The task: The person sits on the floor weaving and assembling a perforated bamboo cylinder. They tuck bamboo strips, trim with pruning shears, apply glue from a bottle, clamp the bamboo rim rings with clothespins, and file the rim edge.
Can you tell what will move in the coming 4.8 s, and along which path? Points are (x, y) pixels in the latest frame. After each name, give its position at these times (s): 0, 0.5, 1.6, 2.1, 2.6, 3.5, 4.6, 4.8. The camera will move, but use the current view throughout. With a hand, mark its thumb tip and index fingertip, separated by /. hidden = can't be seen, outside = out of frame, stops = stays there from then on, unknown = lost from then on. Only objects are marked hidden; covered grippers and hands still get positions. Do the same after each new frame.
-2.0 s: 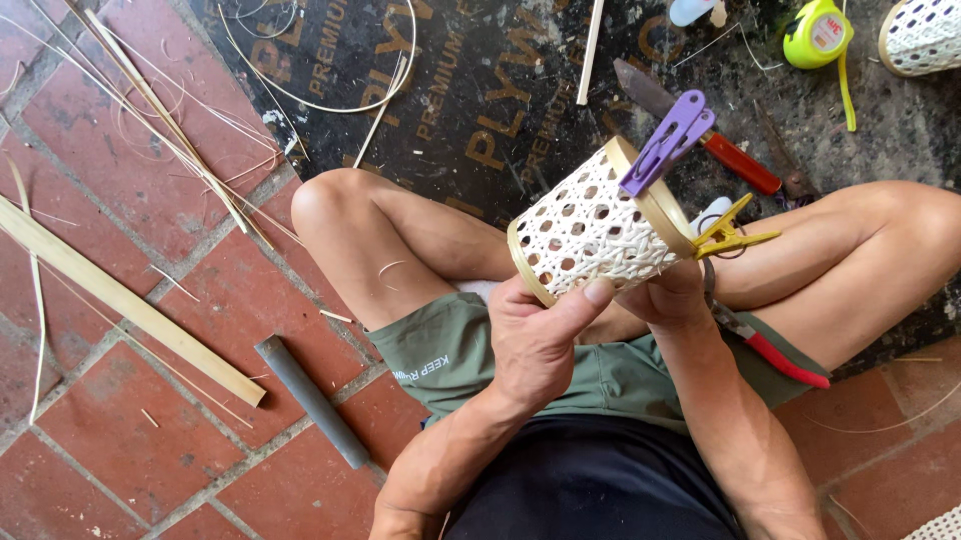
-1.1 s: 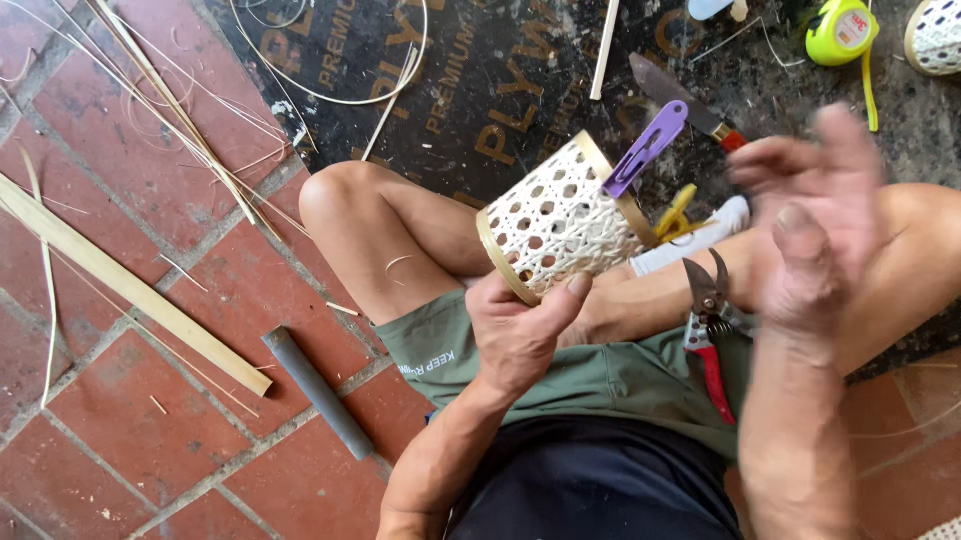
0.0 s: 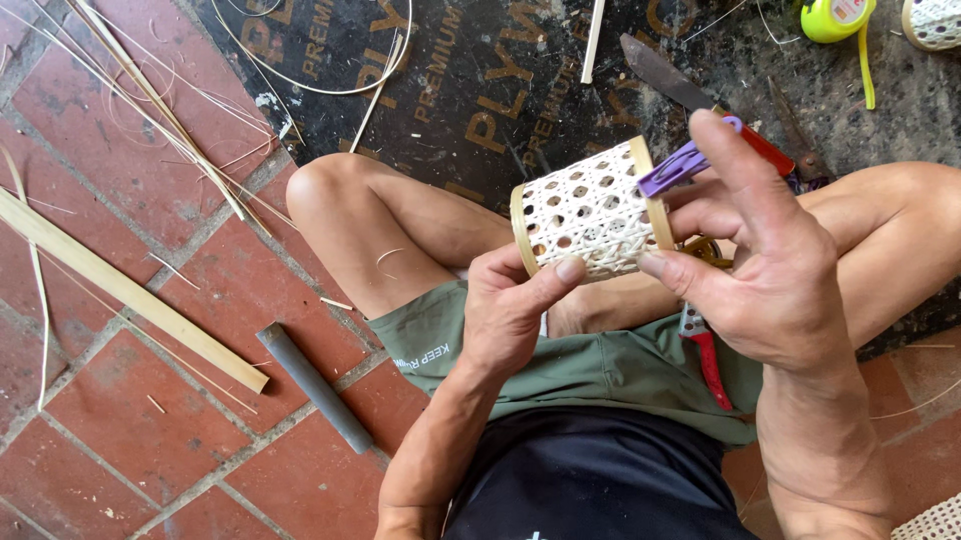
woven bamboo cylinder: (590, 213) (599, 210) (574, 193) (589, 180) (600, 211) (604, 212) (672, 274) (632, 207)
purple clothespin: (679, 165) (689, 156) (618, 89) (627, 93) (519, 197) (517, 250) (599, 312) (677, 152)
yellow clothespin: (703, 252) (708, 243) (675, 190) (695, 209) (568, 312) (600, 322) (685, 421) (726, 274)
left hand: (568, 265)/(580, 236) (558, 257)/(568, 252) (537, 215)/(549, 200) (541, 240)/(549, 213) (542, 210)/(567, 178) (541, 213)/(552, 188) (568, 253)/(588, 243) (536, 245)/(552, 228)
right hand: (647, 258)/(704, 119) (653, 249)/(711, 116) (708, 174)/(735, 90) (757, 132)/(670, 128) (662, 228)/(674, 160) (657, 225)/(664, 182) (788, 294)/(766, 221) (743, 179)/(721, 165)

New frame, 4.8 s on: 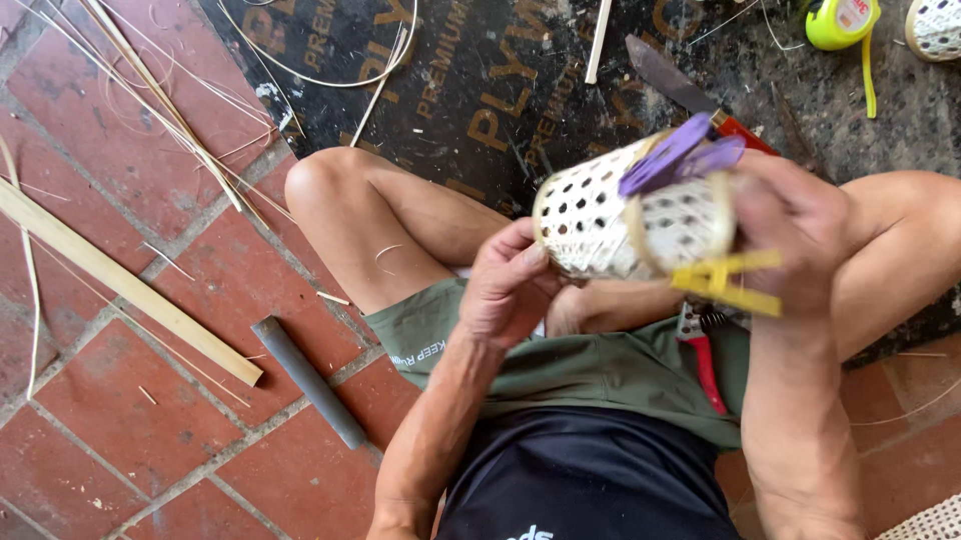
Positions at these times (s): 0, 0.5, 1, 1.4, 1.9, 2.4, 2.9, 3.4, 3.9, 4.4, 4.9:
woven bamboo cylinder: (634, 210) (573, 164) (559, 185) (549, 181) (562, 177) (569, 202) (571, 174) (581, 174) (586, 196) stops
purple clothespin: (680, 156) (653, 175) (655, 206) (723, 182) (721, 267) (762, 108) (746, 91) stops
yellow clothespin: (725, 279) (566, 162) (609, 199) (640, 225) (638, 239) (710, 139) (694, 154) (672, 176) stops
left hand: (536, 246)/(553, 229) (570, 234)/(571, 217) (520, 236)/(525, 223) (491, 221)/(505, 207) (490, 209)/(513, 187) (496, 194)/(522, 187) (506, 181)/(526, 161) (528, 200)/(515, 168) (536, 188)/(539, 174) (562, 186)/(559, 169) (559, 172)/(562, 160)
right hand: (746, 185)/(723, 171) (705, 163)/(674, 148) (698, 216)/(673, 178) (748, 190)/(727, 170) (662, 248)/(688, 208) (738, 127)/(773, 85) (627, 180)/(628, 156) (658, 129)/(650, 122) (625, 164)/(625, 152) (601, 172)/(610, 157) (601, 144)/(612, 146)

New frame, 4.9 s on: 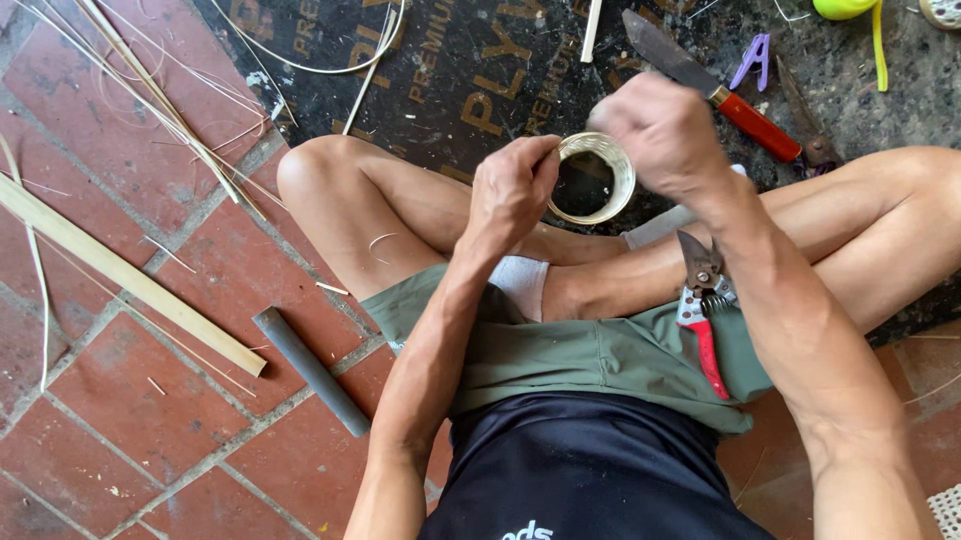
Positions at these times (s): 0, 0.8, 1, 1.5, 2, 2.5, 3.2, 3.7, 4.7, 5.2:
woven bamboo cylinder: (589, 179) (627, 148) (617, 151) (607, 171) (593, 177) (591, 191) (543, 157) (566, 159) (593, 180) (589, 179)
left hand: (556, 153)/(558, 140) (523, 168)/(534, 149) (534, 211)/(550, 180) (574, 221)/(569, 190) (568, 210)/(559, 186) (583, 231)/(565, 176) (551, 209)/(534, 166) (532, 195)/(536, 149) (590, 226)/(582, 181) (584, 226)/(580, 177)
right hand: (598, 121)/(609, 123) (697, 188)/(693, 171) (675, 211)/(690, 191) (635, 222)/(714, 100) (615, 216)/(684, 111) (641, 222)/(695, 133) (676, 305)/(719, 262) (651, 289)/(675, 241) (634, 213)/(700, 122) (631, 212)/(692, 131)

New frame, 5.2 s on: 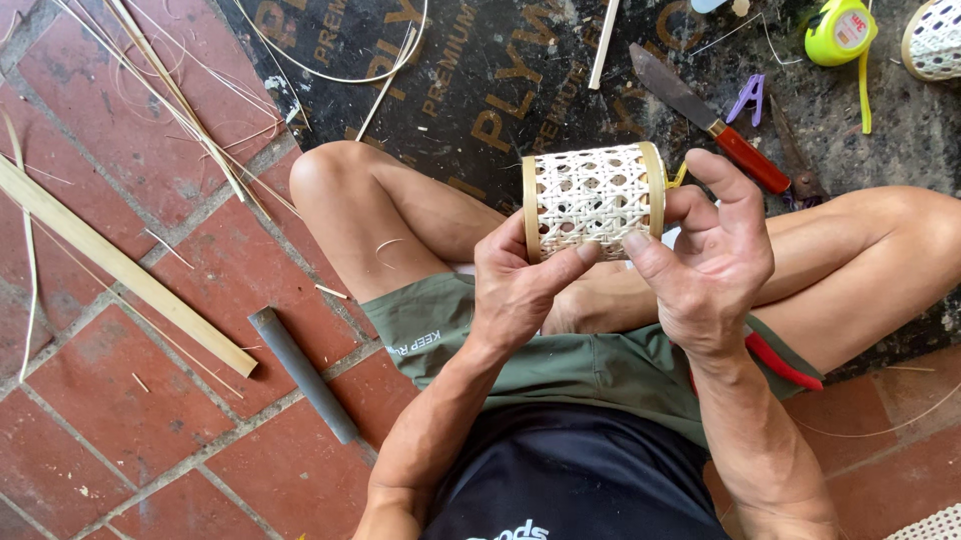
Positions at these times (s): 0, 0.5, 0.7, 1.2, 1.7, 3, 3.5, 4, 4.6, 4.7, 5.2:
woven bamboo cylinder: (593, 202) (598, 213) (600, 214) (586, 207) (540, 211) (541, 205) (576, 198) (635, 187) (567, 161) (581, 140) (581, 140)
left hand: (587, 246)/(585, 200) (590, 245)/(587, 202) (591, 247)/(590, 204) (600, 223)/(605, 187) (588, 207)/(604, 184) (543, 187)/(553, 144) (534, 206)/(538, 153) (578, 244)/(577, 176) (526, 178)/(510, 138) (525, 200)/(507, 150) (533, 162)/(530, 138)
right hand: (631, 236)/(691, 165) (631, 240)/(688, 170) (632, 241)/(690, 171) (640, 214)/(693, 136) (622, 219)/(681, 146) (709, 196)/(715, 146) (732, 179)/(724, 140) (704, 191)/(688, 156) (625, 157)/(611, 143) (634, 171)/(628, 136) (653, 121)/(650, 115)

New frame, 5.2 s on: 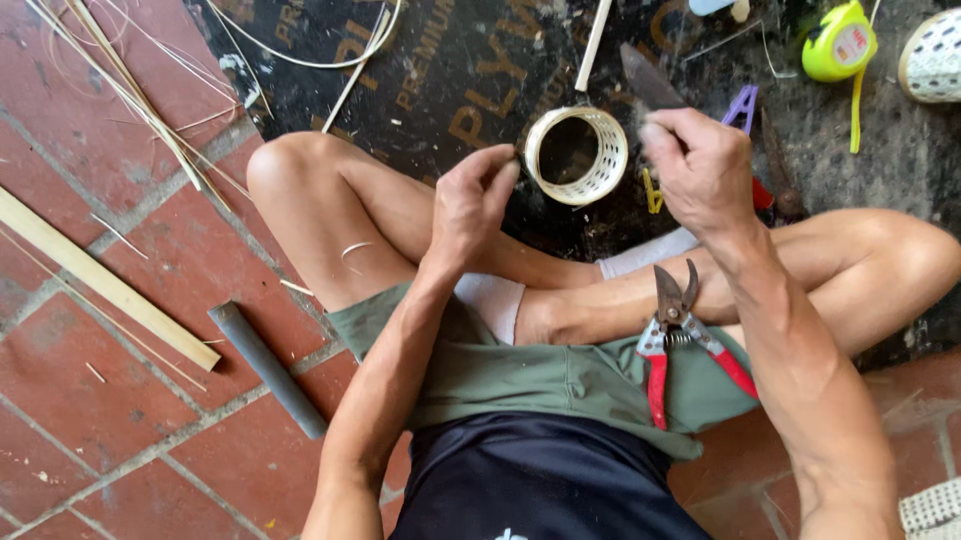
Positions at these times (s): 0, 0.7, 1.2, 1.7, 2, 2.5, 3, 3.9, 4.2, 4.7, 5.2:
woven bamboo cylinder: (577, 154) (896, 157) outside stops
woven bamboo cylinder: (932, 60) (932, 60) (932, 60) (932, 60) (932, 60) outside outside (820, 152) (615, 161) (556, 212) (544, 193)
left hand: (512, 167)/(510, 141) (497, 183)/(503, 174) (510, 193)/(515, 183) (515, 195)/(518, 183) (517, 193)/(520, 180) (519, 188)/(522, 177) (522, 185)/(525, 174) (518, 182)/(523, 171) (491, 192)/(499, 171) (481, 198)/(488, 185) (502, 180)/(501, 165)
right hand: (638, 135)/(636, 128) outside outside outside outside outside outside (795, 132)/(771, 119) (641, 161)/(631, 127) (567, 250)/(557, 228) (600, 178)/(608, 157)

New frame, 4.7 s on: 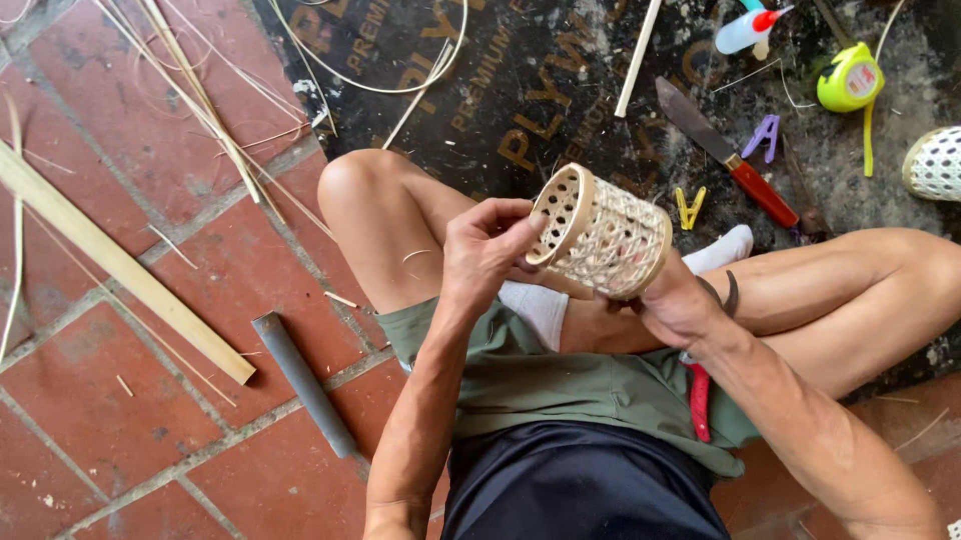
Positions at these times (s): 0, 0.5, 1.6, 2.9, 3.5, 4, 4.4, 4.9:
woven bamboo cylinder: (935, 164) (935, 164) (702, 246) (583, 273) (564, 263) (577, 273) (576, 275) (580, 281)
woven bamboo cylinder: (598, 233) (586, 217) (549, 113) (549, 113) hidden hidden hidden hidden
neon yellow tape measure: (850, 81) (850, 81) (850, 81) hidden (798, 389) (827, 407) (822, 417) (812, 432)
left hand: (533, 218)/(537, 208) (548, 204)/(549, 190) (657, 283)/(671, 233) (524, 274)/(523, 252) (512, 267)/(507, 242) (523, 269)/(519, 245) (523, 269)/(522, 248) (531, 278)/(529, 256)
right hand: (610, 267)/(598, 248) (638, 203)/(644, 185) (747, 260)/(742, 234) (790, 334)/(779, 272) (776, 413)/(741, 344) (806, 443)/(768, 355) (796, 456)/(765, 362) (781, 469)/(761, 379)

